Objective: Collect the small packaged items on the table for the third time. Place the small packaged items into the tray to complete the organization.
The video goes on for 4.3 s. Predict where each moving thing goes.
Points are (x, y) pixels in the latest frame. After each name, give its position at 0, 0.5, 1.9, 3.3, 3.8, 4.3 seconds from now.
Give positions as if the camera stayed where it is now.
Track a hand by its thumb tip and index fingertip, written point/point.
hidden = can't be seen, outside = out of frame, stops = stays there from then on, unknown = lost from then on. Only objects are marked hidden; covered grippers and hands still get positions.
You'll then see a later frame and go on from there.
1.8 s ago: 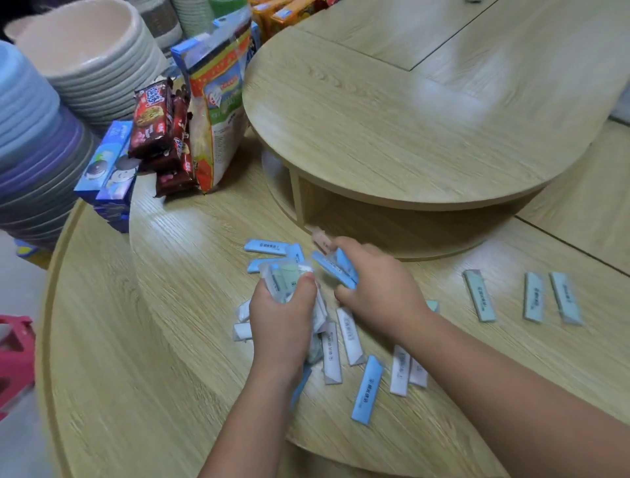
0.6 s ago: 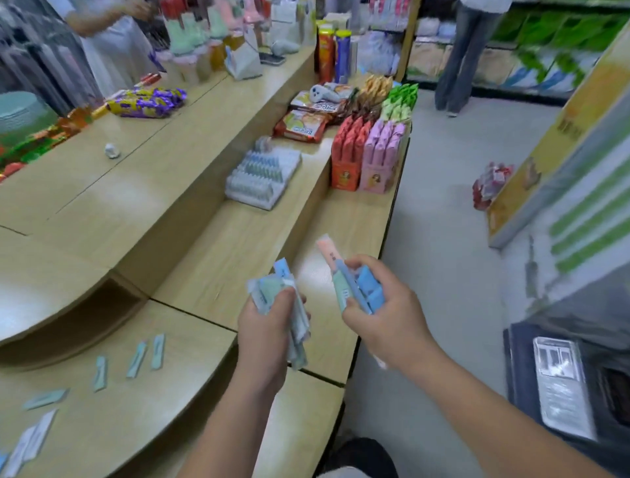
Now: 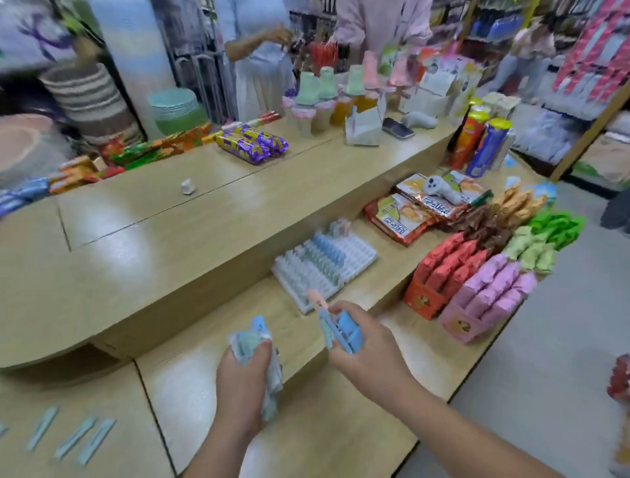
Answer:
bunch of green, white and blue erasers: (256, 355) (225, 315) hidden hidden hidden hidden
bunch of blue and pink erasers: (338, 325) (254, 296) hidden hidden hidden hidden
white wrapped eraser: hidden hidden (206, 341) (301, 247) (306, 251) (304, 252)
white wrapped eraser: hidden hidden (258, 358) (322, 233) (325, 241) (318, 236)
left hand: (266, 344)/(268, 350) (233, 311)/(226, 322) (209, 344)/(200, 338) (302, 248)/(303, 245) (308, 250)/(308, 248) (305, 253)/(302, 249)
right hand: (332, 353)/(326, 314) (254, 309)/(250, 292) (270, 363)/(263, 349) (318, 225)/(310, 220) (320, 235)/(312, 231) (318, 237)/(316, 234)

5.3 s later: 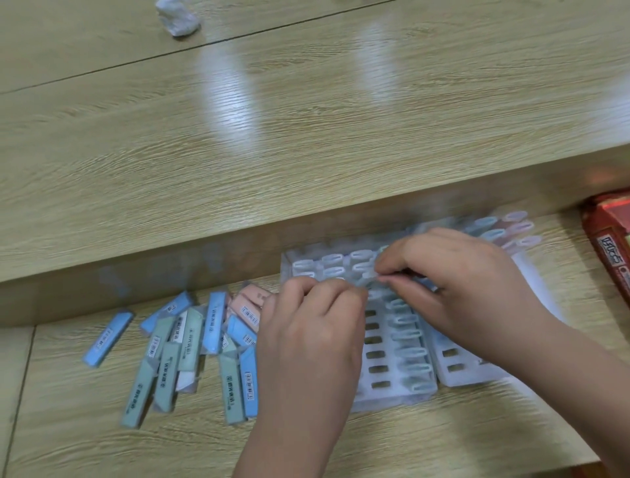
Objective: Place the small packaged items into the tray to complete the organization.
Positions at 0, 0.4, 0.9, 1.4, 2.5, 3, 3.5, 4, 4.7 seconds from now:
green wrapped eraser: (140, 393) (140, 393) (148, 390) (139, 386) (283, 371) (358, 343) (439, 295) (467, 279) hidden
green wrapped eraser: (231, 388) (231, 388) (231, 388) (218, 370) (391, 446) (510, 341) (519, 251) (498, 245) (535, 255)
left hand: (354, 310)/(356, 301) (345, 318)/(344, 288) (167, 393)/(148, 368) (140, 390)/(134, 381) (285, 408)/(276, 370) (346, 375)/(348, 349) (443, 315)/(441, 288) (466, 302)/(495, 277) (468, 322)/(487, 292)
right hand: (385, 274)/(381, 274) (415, 272)/(377, 270) (190, 413)/(221, 338) (201, 380)/(219, 349) (400, 432)/(430, 420) (544, 345)/(568, 328) (538, 246)/(537, 235) (523, 248)/(522, 241) (554, 256)/(565, 234)

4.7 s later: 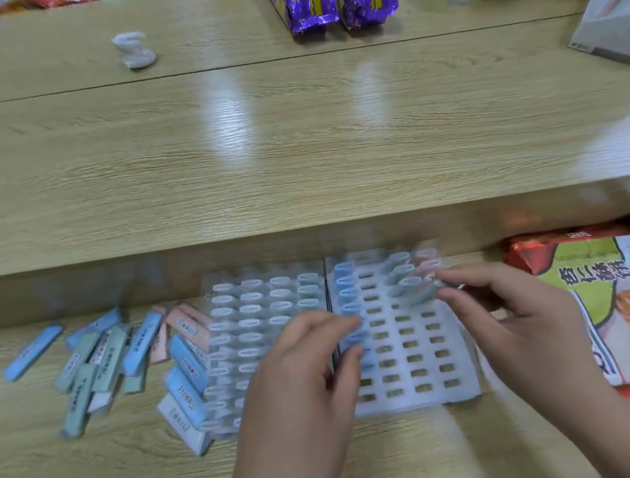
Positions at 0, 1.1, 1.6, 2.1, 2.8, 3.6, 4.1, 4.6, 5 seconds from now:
green wrapped eraser: (79, 400) (77, 391) (77, 395) (5, 381) (395, 334) (415, 310) hidden hidden hidden
green wrapped eraser: (110, 359) (110, 359) (102, 357) (32, 376) (431, 318) (416, 300) hidden hidden hidden
left hand: (363, 354)/(377, 325) (77, 406)/(56, 383) (75, 416)/(51, 420) outside (393, 341)/(402, 324) (401, 337)/(412, 321) (313, 371)/(317, 344) (86, 390)/(73, 367) (89, 358)/(90, 333)
right hand: (440, 294)/(441, 274) (73, 408)/(88, 372) (81, 380)/(85, 323) (47, 376)/(41, 358) (471, 322)/(454, 299) (433, 315)/(423, 294) (382, 341)/(357, 319) (112, 473)/(124, 435) (120, 382)/(108, 364)

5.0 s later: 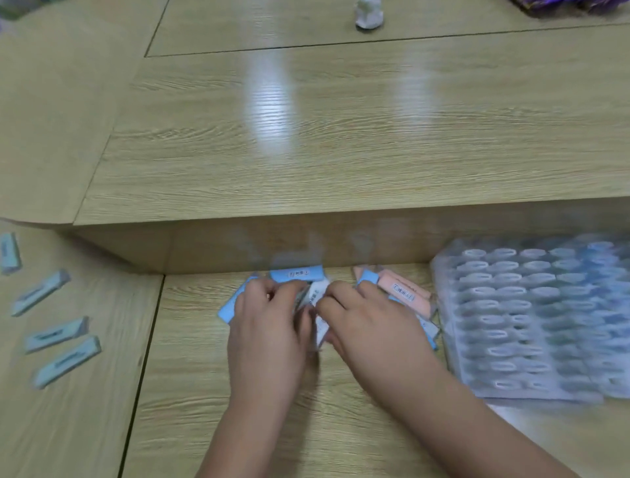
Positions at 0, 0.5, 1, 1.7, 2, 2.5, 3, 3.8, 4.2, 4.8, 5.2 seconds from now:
white wrapped eraser: (313, 295) (289, 316) (371, 319) (586, 314) (579, 318) (557, 316) hidden hidden hidden hidden hidden
white wrapped eraser: (321, 329) (326, 341) (543, 336) (611, 291) (569, 294) (567, 298) (564, 300) hidden hidden hidden hidden
green wrapped eraser: (286, 317) (286, 317) (286, 317) (286, 317) (286, 317) (286, 317) (286, 317) (263, 312) (282, 322) (618, 304) outside
green wrapped eraser: (355, 330) (355, 330) (355, 330) (355, 330) (355, 330) (355, 330) (355, 330) (355, 330) (343, 328) outside outside
blue wrapped eraser: (362, 298) (362, 298) (362, 298) (362, 298) (362, 298) (362, 298) (362, 298) (362, 298) (355, 293) (339, 302) (339, 302)
left hand: (305, 311)/(303, 287) (278, 322)/(282, 312) (395, 327)/(401, 323) (611, 334)/outside (604, 327)/(595, 306) (557, 321)/(562, 306) (525, 329)/(546, 324) (256, 329)/(252, 314) (273, 330)/(275, 310) outside/(628, 307) outside
right hand: (334, 338)/(327, 319) (320, 340)/(336, 327) (523, 369)/(532, 323) (610, 300)/(615, 276) (573, 309)/(581, 293) (589, 305)/(588, 298) (598, 317)/(558, 300) (331, 327)/(362, 303) (336, 336)/(349, 320) outside outside

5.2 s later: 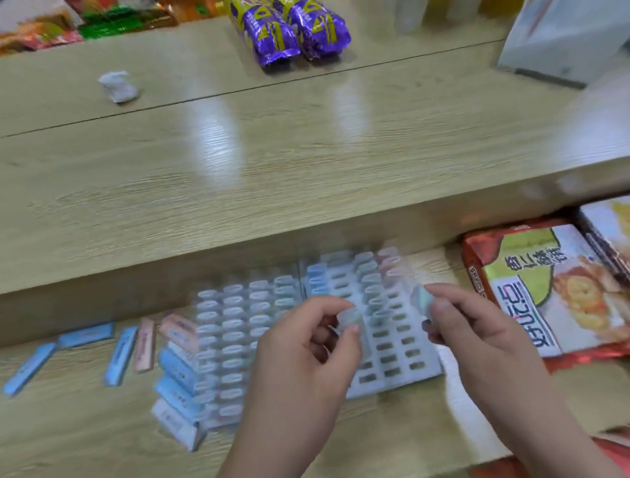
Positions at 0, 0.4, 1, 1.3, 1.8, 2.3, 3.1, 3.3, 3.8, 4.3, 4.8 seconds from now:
green wrapped eraser: (351, 325) (383, 327) (395, 331) (398, 334) hidden hidden hidden hidden hidden hidden hidden
green wrapped eraser: (423, 302) (412, 320) (397, 316) (393, 317) (382, 317) hidden hidden hidden hidden hidden hidden
blue wrapped eraser: (121, 355) (121, 355) (121, 355) (121, 355) (121, 355) (121, 355) (121, 353) (93, 369) (89, 376) (31, 371) (313, 366)
blue wrapped eraser: (177, 367) (177, 367) (177, 367) (177, 367) (177, 367) (177, 367) (177, 367) (165, 356) (144, 353) (145, 351) (404, 320)
left hand: (360, 332)/(362, 314) (381, 336)/(386, 322) (385, 346)/(389, 324) (388, 337)/(386, 325) (376, 352)/(384, 339) (337, 366)/(346, 343) (118, 370)/(105, 363) (91, 379)/(74, 380) (84, 386)/(65, 378) outside (310, 367)/(310, 346)
right hand: (440, 309)/(418, 289) (414, 307)/(413, 287) (404, 318)/(405, 301) (405, 316)/(404, 304) (400, 328)/(388, 312) (384, 337)/(354, 320) (151, 379)/(150, 355) (130, 372)/(147, 342) (129, 361)/(138, 332) (102, 365)/(86, 337) (413, 319)/(411, 316)

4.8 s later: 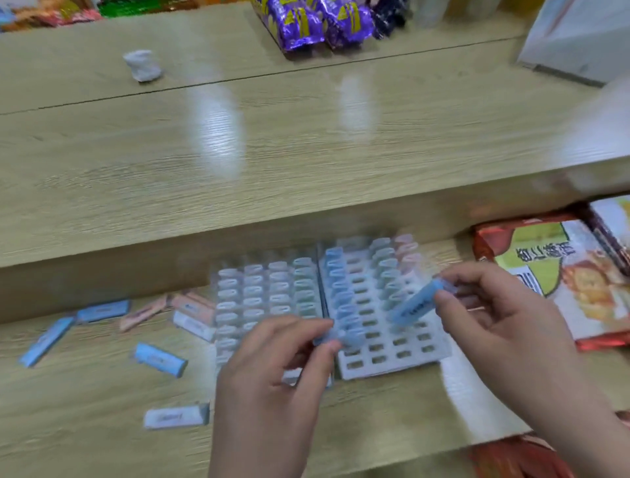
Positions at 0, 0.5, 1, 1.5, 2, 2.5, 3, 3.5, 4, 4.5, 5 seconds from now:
blue wrapped eraser: (340, 338) (347, 341) (359, 353) hidden hidden hidden hidden hidden hidden hidden hidden
blue wrapped eraser: (420, 303) (400, 335) (378, 353) (364, 346) hidden hidden hidden hidden hidden hidden hidden
white wrapped eraser: (194, 325) (194, 325) (194, 325) (194, 325) (194, 325) (202, 322) (153, 321) (158, 331) (237, 348) (286, 328) hidden
white wrapped eraser: (176, 416) (176, 416) (176, 416) (176, 416) (180, 413) (184, 410) (160, 408) (254, 389) (287, 326) (295, 318) (289, 322)
left hand: (338, 337)/(339, 318) (343, 346)/(344, 329) (352, 344)/(350, 344) (336, 365)/(355, 342) (190, 388)/(210, 358) (178, 339)/(188, 315) (151, 327)/(153, 322) (149, 343)/(165, 327) (234, 358)/(236, 348) (256, 379)/(275, 326) (264, 357)/(271, 348)
right hand: (432, 299)/(433, 295) (412, 343)/(413, 327) (382, 359)/(374, 346) (391, 368)/(367, 343) (268, 412)/(256, 398) (202, 420)/(197, 389) (156, 422)/(159, 410) (280, 399)/(277, 366) (304, 326)/(303, 318) (297, 326)/(293, 319) (303, 325)/(294, 319)

